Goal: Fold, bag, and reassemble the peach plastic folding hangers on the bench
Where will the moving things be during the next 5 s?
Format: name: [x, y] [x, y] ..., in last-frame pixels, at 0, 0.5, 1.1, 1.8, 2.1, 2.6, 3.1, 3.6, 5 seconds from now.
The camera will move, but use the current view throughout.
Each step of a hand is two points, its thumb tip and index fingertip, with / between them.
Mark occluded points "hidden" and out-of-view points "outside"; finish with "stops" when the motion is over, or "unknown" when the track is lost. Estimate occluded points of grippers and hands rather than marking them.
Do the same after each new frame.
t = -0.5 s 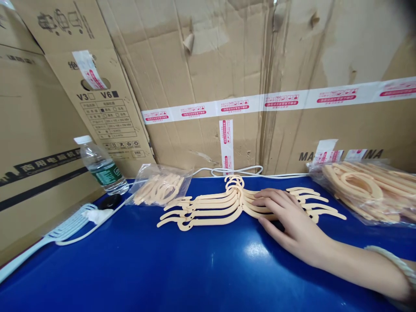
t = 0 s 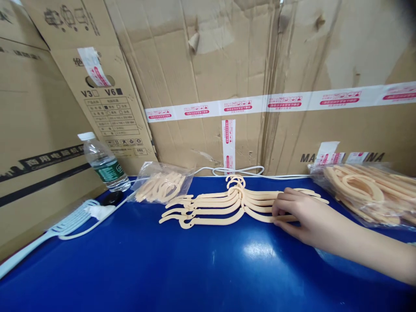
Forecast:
peach plastic folding hanger: [242, 210] [242, 211] [250, 189] [236, 207] [239, 211] [236, 215] [245, 258] [238, 275] [248, 265]
right hand: [279, 218]/[279, 222] [288, 217]/[291, 224] [301, 218]/[295, 209] [306, 232]/[287, 220] [315, 228]/[292, 215] [295, 232]/[285, 215] [290, 235]/[280, 217] outside/[260, 280] outside/[257, 277]

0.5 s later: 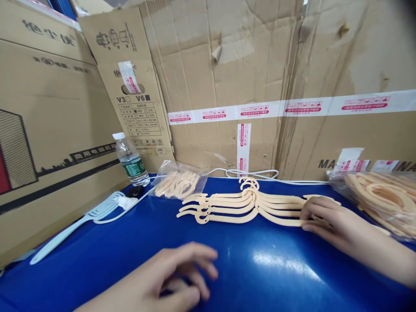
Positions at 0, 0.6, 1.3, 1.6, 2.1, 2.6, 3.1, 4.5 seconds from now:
peach plastic folding hanger: [256, 211] [266, 189] [251, 205] [254, 210] [252, 213] [261, 253] [255, 266] [265, 257]
right hand: [304, 220]/[307, 227] [318, 221]/[312, 212] [324, 235]/[304, 222] [334, 233]/[309, 218] [313, 233]/[301, 216] [308, 235]/[296, 219] outside/[278, 272] outside/[273, 270]

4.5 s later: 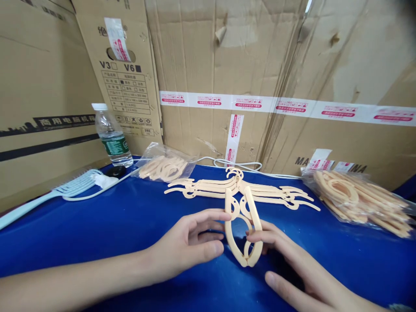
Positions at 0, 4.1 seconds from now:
peach plastic folding hanger: [243, 228] [227, 246]
left hand: [227, 246]/[233, 219] outside
right hand: [267, 273]/[248, 239] [262, 246]/[244, 226]

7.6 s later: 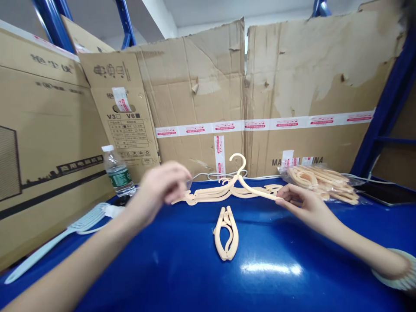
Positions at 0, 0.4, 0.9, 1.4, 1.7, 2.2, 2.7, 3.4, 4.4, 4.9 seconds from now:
peach plastic folding hanger: [238, 178] [237, 177] [232, 189] [232, 191] [232, 191] [232, 191] [239, 195] [236, 192] [240, 239] [247, 237]
left hand: [193, 179]/[194, 183] [202, 197]/[196, 196] [202, 203]/[199, 190] [204, 209]/[203, 190] [203, 209]/[204, 189] [208, 211]/[212, 199] [210, 206]/[207, 212] [208, 203]/[208, 206] [226, 218]/[221, 213] [232, 233]/[227, 220]
right hand: [275, 199]/[277, 200] [275, 200]/[278, 200] [273, 204]/[277, 204] [272, 208]/[276, 206] [272, 209]/[276, 208] [272, 210]/[274, 206] [285, 200]/[277, 199] [276, 204]/[272, 193] [263, 224]/[265, 223] [260, 241]/[244, 227]

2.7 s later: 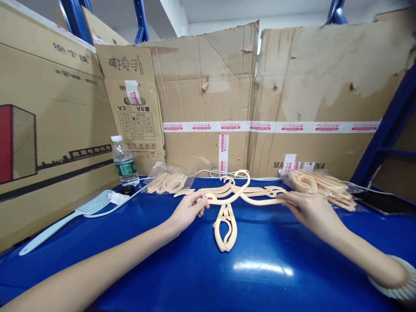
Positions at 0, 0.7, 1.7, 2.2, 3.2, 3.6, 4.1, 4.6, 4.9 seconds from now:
peach plastic folding hanger: [240, 192] [238, 188] [240, 231] [247, 230] [253, 221] [255, 230] [253, 232] [253, 227] [252, 227]
left hand: [214, 199]/[210, 205] [212, 196]/[210, 200] [228, 211]/[223, 207] [233, 225]/[229, 213] [233, 238]/[236, 200] [227, 258]/[242, 237] [228, 248]/[244, 234] [227, 248]/[243, 237] [228, 247]/[242, 238]
right hand: [285, 200]/[277, 199] [276, 203]/[273, 192] [263, 219]/[265, 219] [259, 233]/[244, 221] [266, 223]/[251, 215] [260, 249]/[249, 222] [258, 251]/[246, 225] [259, 243]/[247, 221] [260, 240]/[250, 222]

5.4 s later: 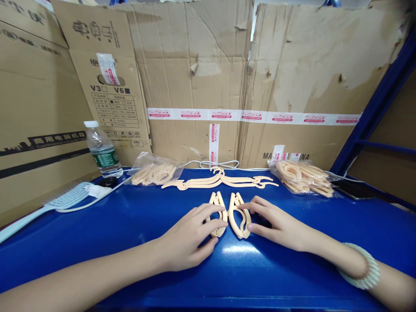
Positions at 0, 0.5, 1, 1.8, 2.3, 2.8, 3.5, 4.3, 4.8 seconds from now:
left hand: [214, 236]/[229, 228] [215, 235]/[231, 228] [213, 226]/[226, 223] [209, 221]/[222, 220] [210, 219]/[221, 219] [209, 220]/[221, 221] [209, 217]/[220, 218] [205, 201]/[207, 187] [204, 196]/[202, 189]
right hand: [246, 225]/[238, 212] [247, 221]/[239, 210] [248, 212]/[241, 206] [258, 193]/[253, 190] [259, 193]/[250, 183] [256, 196]/[249, 190] [258, 191]/[258, 194] [261, 191]/[255, 190] [269, 187]/[261, 187]

